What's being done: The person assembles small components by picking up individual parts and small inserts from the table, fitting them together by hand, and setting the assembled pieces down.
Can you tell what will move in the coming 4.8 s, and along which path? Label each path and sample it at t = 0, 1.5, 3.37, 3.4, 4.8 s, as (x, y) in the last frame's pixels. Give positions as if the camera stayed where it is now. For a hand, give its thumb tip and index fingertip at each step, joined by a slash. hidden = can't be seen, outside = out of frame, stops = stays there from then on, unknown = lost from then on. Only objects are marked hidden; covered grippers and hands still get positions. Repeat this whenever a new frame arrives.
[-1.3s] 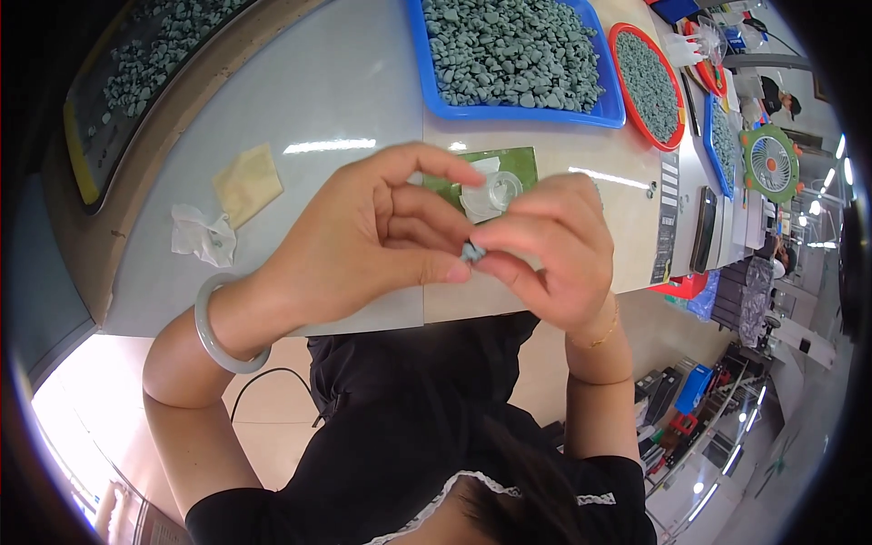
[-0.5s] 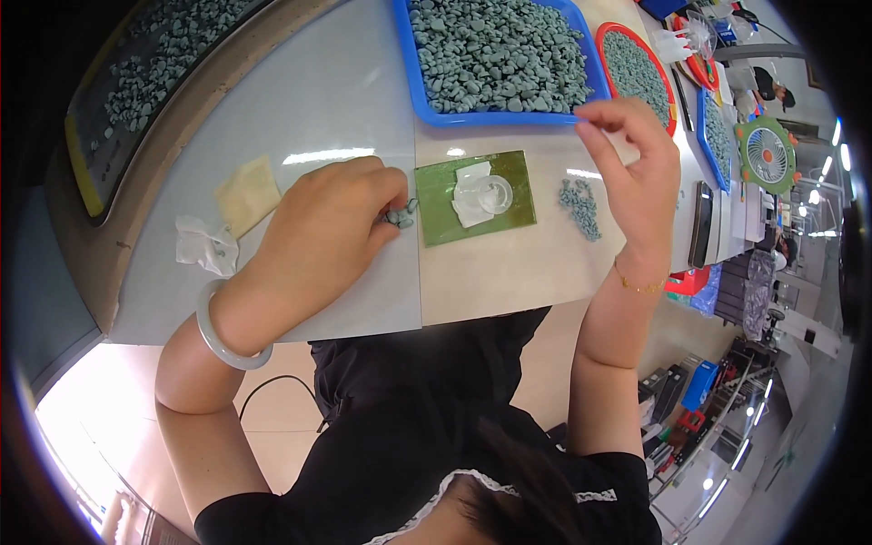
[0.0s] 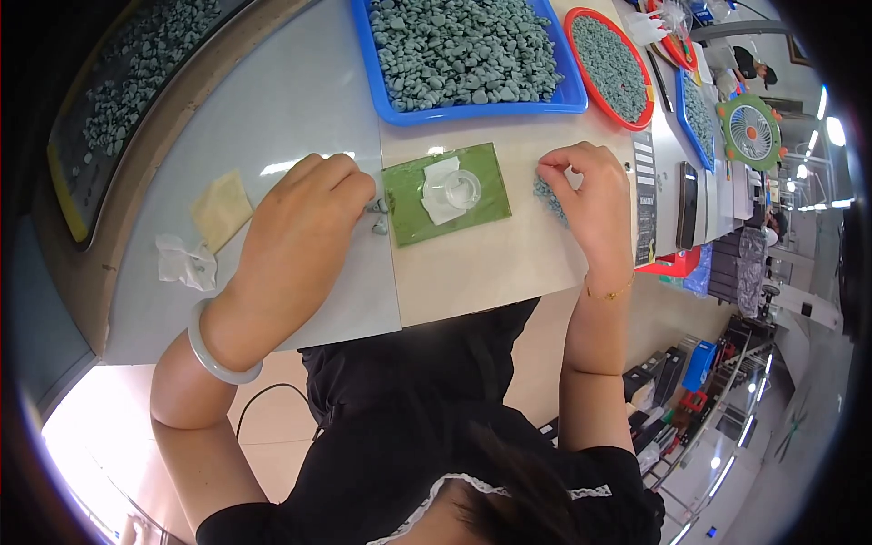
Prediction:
left hand: (352, 209)/(358, 198) (430, 295)/(430, 276) (421, 282)/(422, 232) (421, 278)/(421, 223) (413, 254)/(420, 242)
right hand: (552, 170)/(555, 162) (455, 271)/(460, 262) (439, 259)/(435, 246) (436, 254)/(434, 238) (534, 185)/(537, 179)

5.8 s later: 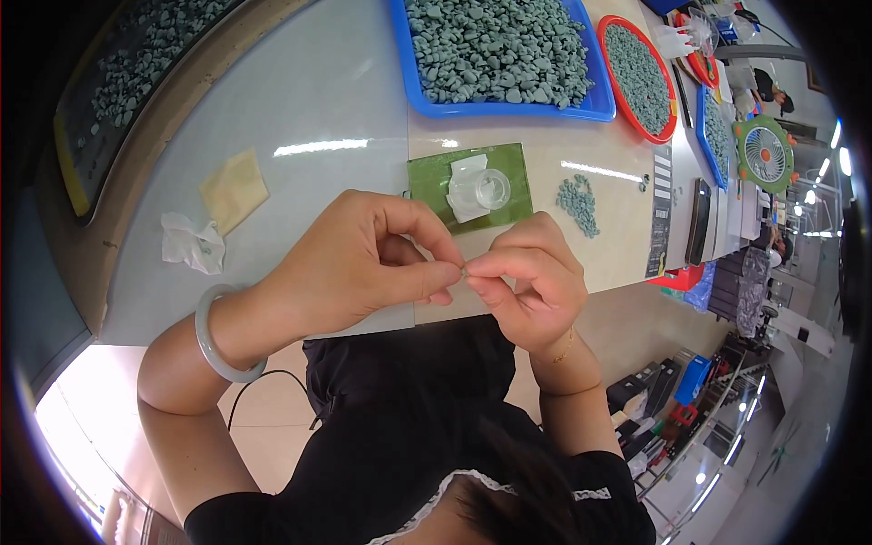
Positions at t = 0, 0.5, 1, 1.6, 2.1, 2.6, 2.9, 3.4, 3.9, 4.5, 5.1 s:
small grey-green molded part: hidden hidden (443, 233) (447, 235) (444, 251) (529, 103) hidden hidden hidden hidden hidden
tiny grey-green insert: (465, 271) hidden hidden (464, 247) hidden hidden hidden hidden hidden hidden hidden
tiny grey-green insert: hidden hidden hidden hidden hidden hidden hidden hidden hidden (464, 269) (484, 221)
left hand: (446, 276)/(448, 273) (454, 289)/(454, 274) (434, 249)/(445, 225) (439, 258)/(443, 216) (437, 271)/(444, 233) (403, 193)/(408, 159) (391, 211)/(395, 196) (426, 220)/(435, 207) (436, 254)/(447, 242) (449, 268)/(446, 267) (446, 283)/(437, 278)
right hand: (463, 277)/(472, 267) (463, 283)/(476, 269) (513, 202)/(518, 193) (461, 252)/(474, 239) (457, 256)/(461, 246) (520, 121)/(524, 90) (604, 128)/(609, 111) (573, 184)/(576, 177) (550, 184)/(553, 174) (447, 278)/(462, 265) (453, 281)/(467, 267)

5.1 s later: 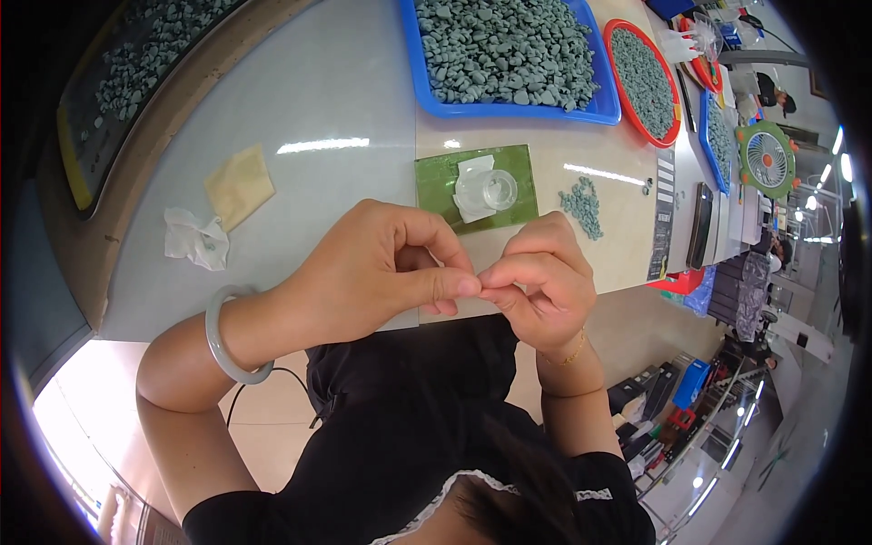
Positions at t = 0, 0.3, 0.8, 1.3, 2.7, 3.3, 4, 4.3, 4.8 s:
small grey-green molded part: hidden (456, 233) (452, 223) (458, 227) (550, 149) hidden hidden hidden hidden
tiny grey-green insert: (506, 225) (513, 206) (495, 219) (475, 234) hidden hidden hidden hidden hidden
handful of grey-green parts: hidden hidden hidden hidden hidden hidden hidden (335, 62) (345, 139)
left hand: (470, 287)/(460, 281) (454, 256)/(465, 223) (448, 244)/(450, 208) (453, 253)/(452, 211) (438, 303)/(461, 94) unknown
right hand: (474, 285)/(491, 271) (521, 211)/(533, 203) (520, 208)/(525, 198) (474, 240)/(486, 226) (579, 165)/(624, 110) (708, 100)/(719, 75) (704, 117)/(709, 105) (695, 119)/(696, 107) (648, 179)/(648, 171)

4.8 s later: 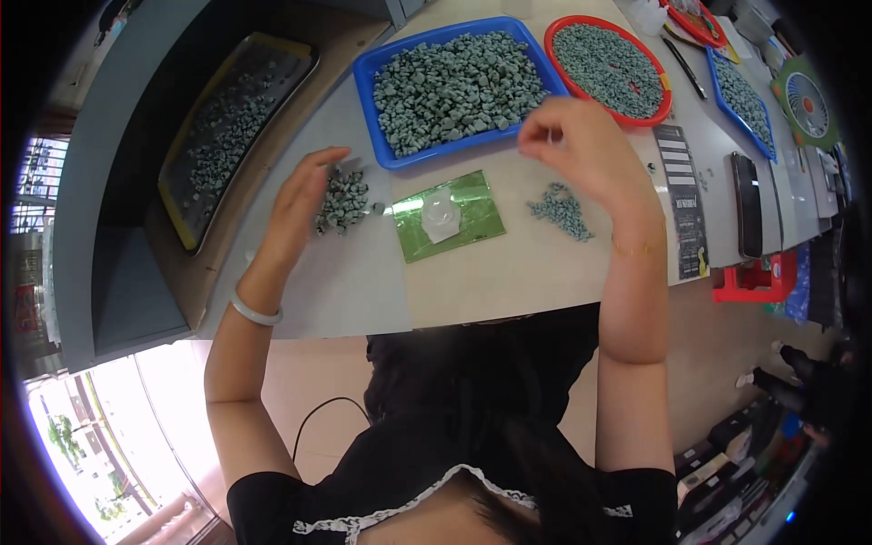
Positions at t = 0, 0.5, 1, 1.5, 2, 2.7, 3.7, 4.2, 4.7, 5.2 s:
small grey-green molded part: hidden hidden hidden hidden hidden (355, 240) (364, 253) stops
tiny grey-green insert: hidden hidden hidden (381, 276) (378, 278) (406, 214) hidden hidden hidden hidden
left hand: (338, 181)/(342, 157) (364, 227)/(370, 212) (361, 247)/(361, 237) (372, 277)/(377, 272) (370, 273)/(376, 275) (353, 253)/(360, 232) (354, 262)/(362, 246) (357, 267)/(359, 222) stops
right hand: (531, 149)/(534, 142) (528, 212)/(532, 206) (520, 204)/(524, 199) (381, 285)/(388, 272) (384, 281)/(381, 269) (418, 216)/(411, 206) (383, 263)/(361, 250) stops

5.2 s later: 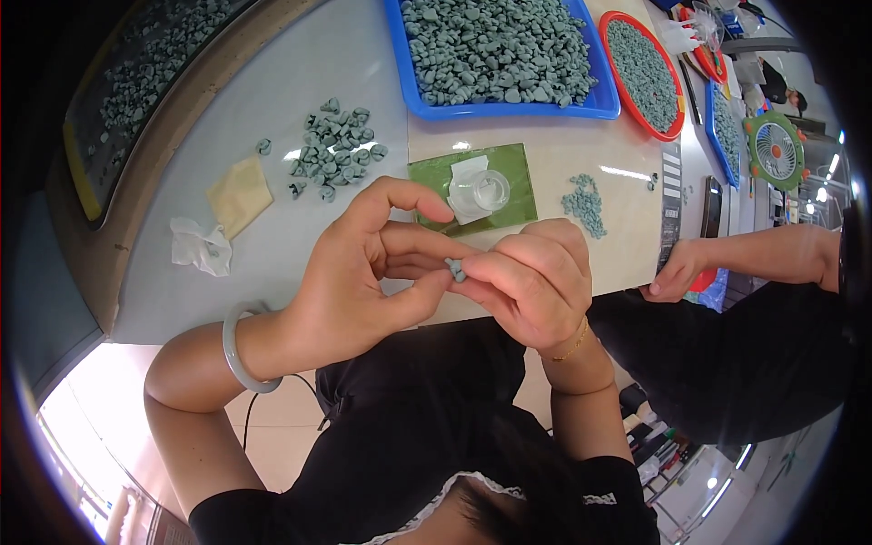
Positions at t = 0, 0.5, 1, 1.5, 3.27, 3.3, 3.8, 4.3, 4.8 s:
small grey-green molded part: (455, 270) (451, 273) (398, 127) (429, 177) hidden hidden hidden hidden hidden
small grey-green molded part: hidden hidden hidden hidden hidden hidden hidden (445, 256) (431, 225)
tiny grey-green insert: hidden hidden hidden hidden (467, 284) (464, 283) (456, 275) (503, 203) hidden
left hand: (439, 281)/(436, 209) (434, 281)/(426, 226) (380, 137)/(391, 101) (388, 174)/(390, 167) (440, 280)/(453, 270) (439, 280)/(452, 270) (440, 283)/(440, 277) (438, 274)/(451, 245) (421, 243)/(428, 205)
right hand: (461, 276)/(474, 256) (455, 277)/(472, 258) (507, 156)/(530, 121) (444, 188)/(454, 146) (469, 287)/(483, 268) (468, 286)/(482, 267) (456, 285)/(469, 272) (505, 215)/(515, 203) (501, 206)/(505, 193)

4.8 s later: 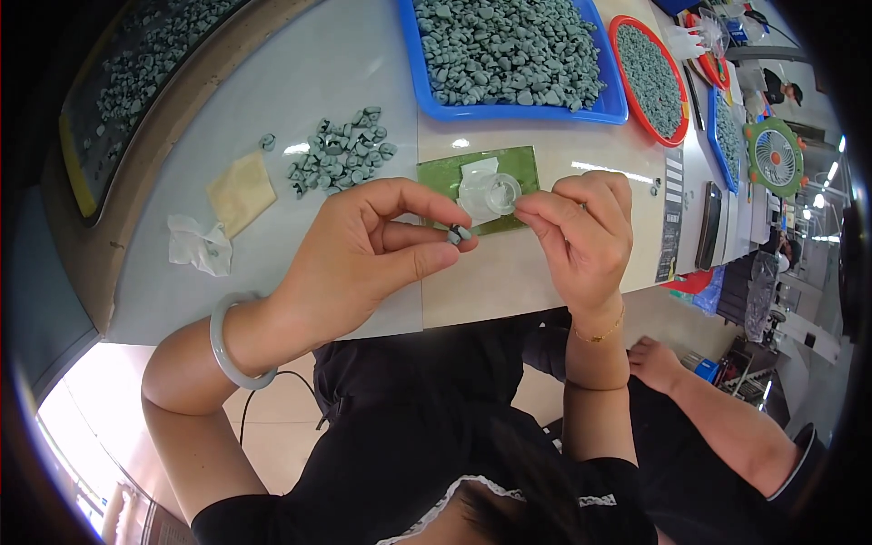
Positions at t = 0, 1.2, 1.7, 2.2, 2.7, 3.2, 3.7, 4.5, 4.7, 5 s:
small grey-green molded part: (458, 236) (468, 263) (482, 271) (557, 170) hidden hidden hidden hidden hidden hidden
small grey-green molded part: (267, 142) (267, 142) (267, 142) (267, 142) hidden hidden hidden hidden hidden (472, 270)
tiny grey-green insert: hidden hidden hidden hidden hidden hidden hidden (488, 290) (489, 301) (535, 216)
left hand: (449, 255)/(455, 214) (461, 280)/(461, 248) (466, 281)/(463, 231) (396, 213)/(410, 140) (277, 141)/(273, 124) (480, 278)/(491, 265) (472, 288)/(489, 276) (466, 299)/(471, 291) (469, 307)/(475, 295) (469, 286)/(481, 267)
right hand: (523, 215)/(531, 204) (490, 284)/(481, 266) (478, 280)/(490, 251) (546, 180)/(564, 147) (627, 204)/(632, 195) (609, 217)/(614, 209) (584, 237)/(592, 226) (493, 298)/(503, 284) (495, 299)/(504, 288) (541, 228)/(550, 217)

